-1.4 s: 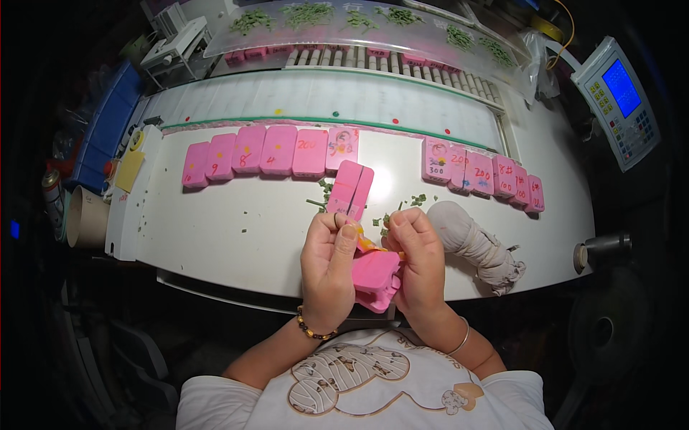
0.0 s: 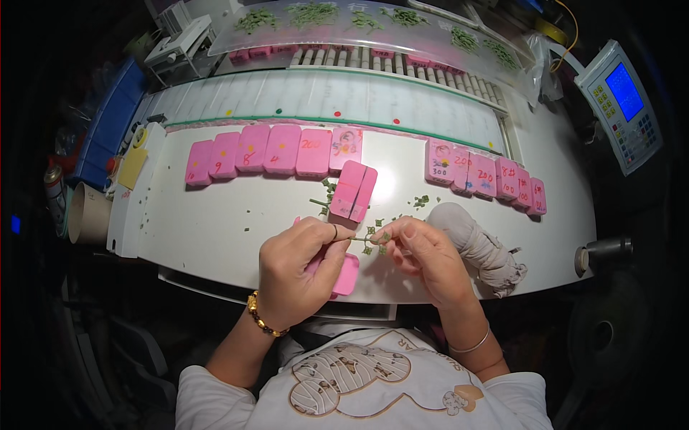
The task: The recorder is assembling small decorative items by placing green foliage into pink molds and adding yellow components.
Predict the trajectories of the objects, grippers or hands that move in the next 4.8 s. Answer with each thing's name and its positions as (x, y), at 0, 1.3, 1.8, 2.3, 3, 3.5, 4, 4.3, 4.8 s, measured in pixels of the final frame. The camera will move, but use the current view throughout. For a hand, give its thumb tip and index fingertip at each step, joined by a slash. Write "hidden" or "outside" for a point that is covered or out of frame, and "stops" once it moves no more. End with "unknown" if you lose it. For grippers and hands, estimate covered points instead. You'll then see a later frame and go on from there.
pink hinged mold: (340, 275) (343, 271) (360, 282) (360, 280) (349, 281) (348, 292) (161, 241) (68, 246) (332, 239)
green molded sprig: (368, 239) (372, 235) (381, 240) (387, 239) (379, 254) (382, 252) (149, 185) (72, 224) hidden
black rubber band: (335, 231) (335, 235) (344, 236) (353, 237) (350, 239) (344, 230) hidden hidden hidden
left hand: (343, 240)/(345, 236) (342, 241)/(344, 237) (354, 252)/(359, 244) (358, 251)/(361, 241) (352, 252)/(348, 253) (346, 242)/(348, 240) (133, 204)/(138, 202) (48, 218)/(52, 216) (307, 178)/(338, 200)
right hand: (401, 227)/(378, 242) (387, 243)/(385, 226) (390, 241)/(379, 239) (382, 246)/(384, 239) (373, 261)/(378, 250) (383, 256)/(381, 242) (377, 247)/(380, 211) (370, 243)/(368, 215) (353, 270)/(345, 244)

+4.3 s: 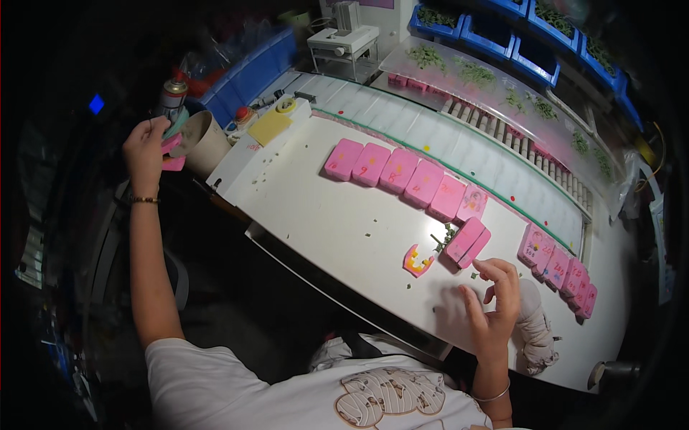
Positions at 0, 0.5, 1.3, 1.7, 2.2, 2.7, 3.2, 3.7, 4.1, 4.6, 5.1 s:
pink hinged mold: (172, 154) (452, 272) (461, 271) (461, 286) (458, 287) (447, 264) (421, 241) (429, 245) (427, 240) (373, 228) (391, 244)
white cloth powder pouch: (535, 327) (535, 327) (535, 327) (546, 303) (522, 290) (509, 290) (523, 286) (543, 275) (490, 288) (462, 287) (519, 308)
left hand: (164, 117)/(169, 118) (450, 217)/(465, 244) (465, 212)/(491, 253) (473, 233)/(493, 266) (462, 232)/(481, 253) (445, 215)/(473, 234) (394, 197)/(437, 191) (403, 200)/(447, 195) (390, 193)/(429, 183) (331, 187)/(380, 177) (367, 190)/(411, 204)
right hand: (467, 288)/(479, 265) (454, 302)/(470, 278) (503, 323)/(516, 305) (537, 324)/(551, 281) (524, 309)/(526, 271) (512, 309)/(506, 276) (519, 312)/(518, 274) (526, 301)/(540, 257) (495, 311)/(487, 264) (441, 287)/(422, 254) (508, 309)/(509, 273)

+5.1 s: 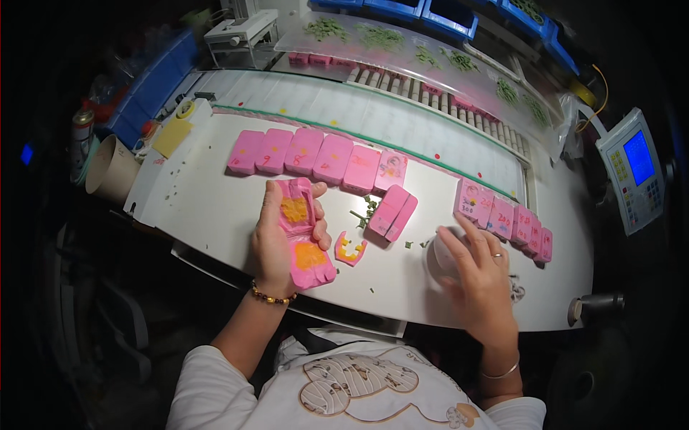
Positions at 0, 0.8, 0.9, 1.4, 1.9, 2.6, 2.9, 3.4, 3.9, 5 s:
pink hinged mold: (303, 234) (318, 253) (335, 260) (385, 287) (397, 295) (427, 269) (411, 265) (412, 274) (411, 280) (409, 286)
white cloth powder pouch: (465, 269) (482, 268) stops
pink and yellow mold insert: (350, 250) (360, 259) (380, 272) (403, 265) (422, 261) (448, 255) (432, 255) (435, 258) (432, 261) (426, 268)
black rubber band: hidden hidden hidden hidden hidden (395, 233) (381, 228) (388, 242) (383, 242) (388, 252)
left hand: (264, 183)/(316, 186) (282, 197)/(338, 210) (304, 203)/(359, 220) (363, 224)/(405, 253) (394, 239)/(416, 266) (417, 254)/(414, 233) (399, 244)/(401, 231) (407, 269)/(407, 237) (406, 270)/(403, 236) (405, 281)/(406, 254)
right hand: (452, 273)/(442, 236) (376, 271)/(387, 264) (392, 274)/(408, 268) (395, 270)/(415, 263) (409, 265)/(410, 264) (436, 252)/(444, 246) (413, 268)/(422, 251) (422, 268)/(428, 253) (414, 279)/(422, 254) (415, 278)/(418, 259)

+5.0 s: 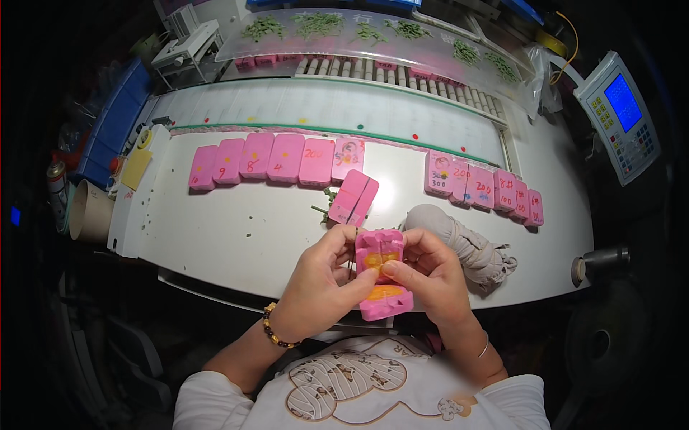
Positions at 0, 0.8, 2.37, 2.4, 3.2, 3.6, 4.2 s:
pink hinged mold: (382, 277) (386, 278) (371, 273) (371, 272) (379, 268) (374, 263) (384, 279)
pink and yellow mold insert: (380, 262) (385, 275) (370, 262) (370, 262) hidden hidden hidden
left hand: (377, 273)/(374, 244) (374, 269)/(376, 248) (362, 275)/(361, 238) (363, 275)/(361, 237) (362, 259)/(365, 246) (348, 244)/(357, 245) (369, 284)/(369, 259)
right hand: (388, 268)/(388, 247) (393, 265)/(389, 250) (388, 268)/(388, 232) (387, 270)/(387, 234) (393, 266)/(387, 242) (389, 258)/(386, 239) (397, 287)/(401, 263)

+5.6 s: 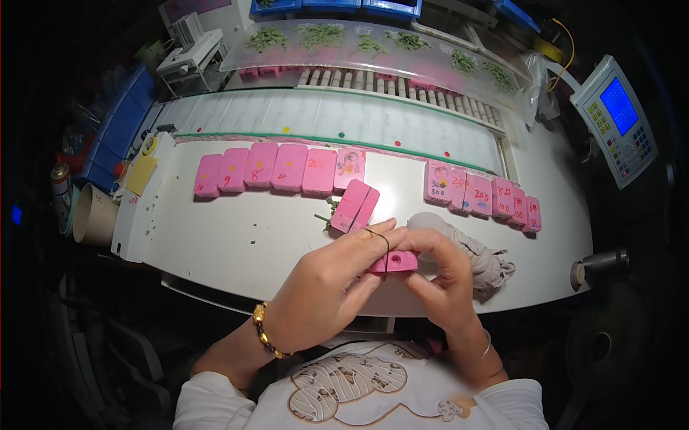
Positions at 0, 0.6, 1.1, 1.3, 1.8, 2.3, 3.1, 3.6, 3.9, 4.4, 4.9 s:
pink hinged mold: (394, 262) (407, 246) (320, 142) (243, 100) (190, 102) stops
pink hinged mold: (354, 207) (354, 207) (354, 207) (350, 209) (377, 203) (393, 237) (389, 260) (384, 247) (374, 262) (370, 269) (362, 248)
black rubber band: (382, 243) (400, 257) hidden hidden hidden hidden hidden hidden hidden hidden hidden
black rubber band: (360, 209) (360, 209) (360, 209) (358, 208) (387, 205) (402, 243) (358, 234) (333, 229) (345, 254) (344, 255) hidden
left hand: (369, 273)/(398, 233) (317, 234)/(319, 219) (321, 165)/(309, 140) (255, 114)/(240, 105) (343, 178)/(346, 163) (374, 256)/(366, 232) (370, 261)/(386, 268) (377, 278)/(351, 242) (376, 290)/(355, 259) (368, 300)/(355, 264) (348, 244)/(362, 220)
right hand: (400, 268)/(400, 246) (406, 260)/(421, 226) (365, 201)/(384, 159) (353, 226)/(368, 161) (370, 235)/(397, 164) (400, 248)/(387, 206) (395, 266)/(381, 249) (400, 255)/(383, 230) (373, 287)/(378, 237) (377, 289)/(375, 241) (366, 285)/(376, 255)

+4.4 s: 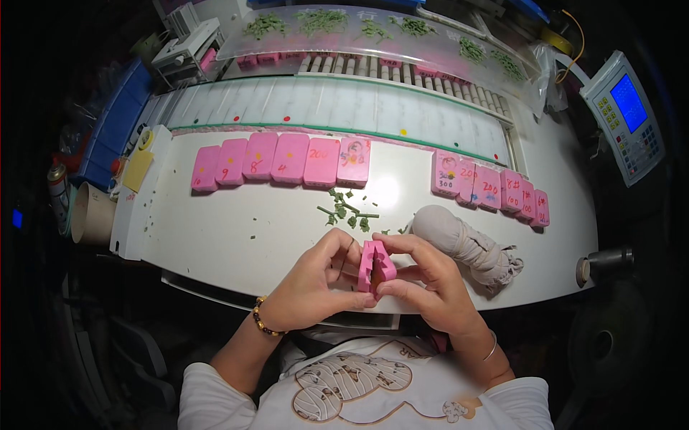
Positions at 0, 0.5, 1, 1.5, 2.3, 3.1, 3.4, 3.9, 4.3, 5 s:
pink hinged mold: (376, 267) (368, 245) (340, 263) (349, 269) (352, 274) (356, 275) (356, 276) (337, 282) (352, 286) (366, 284)
pink and yellow mold insert: hidden hidden (336, 248) hidden hidden (352, 269) (349, 272) (389, 243) (372, 258) (368, 245)
green molded sprig: hidden (362, 232) (337, 242) hidden hidden (353, 263) (350, 269) (393, 239) (373, 248) (376, 231)
black rubber band: (348, 252) hidden hidden hidden hidden hidden hidden (321, 229) (342, 217) (317, 210)
left hand: (373, 298)/(360, 260) (353, 240)/(367, 214) (311, 202)/(349, 220) (341, 219)/(343, 240) (350, 223)/(351, 245) (344, 226)/(349, 236) (336, 224)/(349, 228) (343, 222)/(345, 219) (359, 238)/(358, 234) (330, 214)/(342, 217)
right hand: (383, 287)/(381, 237) (371, 284)/(383, 252) (342, 317)/(348, 292) (361, 269)/(357, 250) (361, 276)/(360, 256) (367, 272)/(374, 252) (367, 276)/(371, 267) (407, 230)/(412, 224) (387, 242)/(393, 235) (398, 229)/(404, 219)

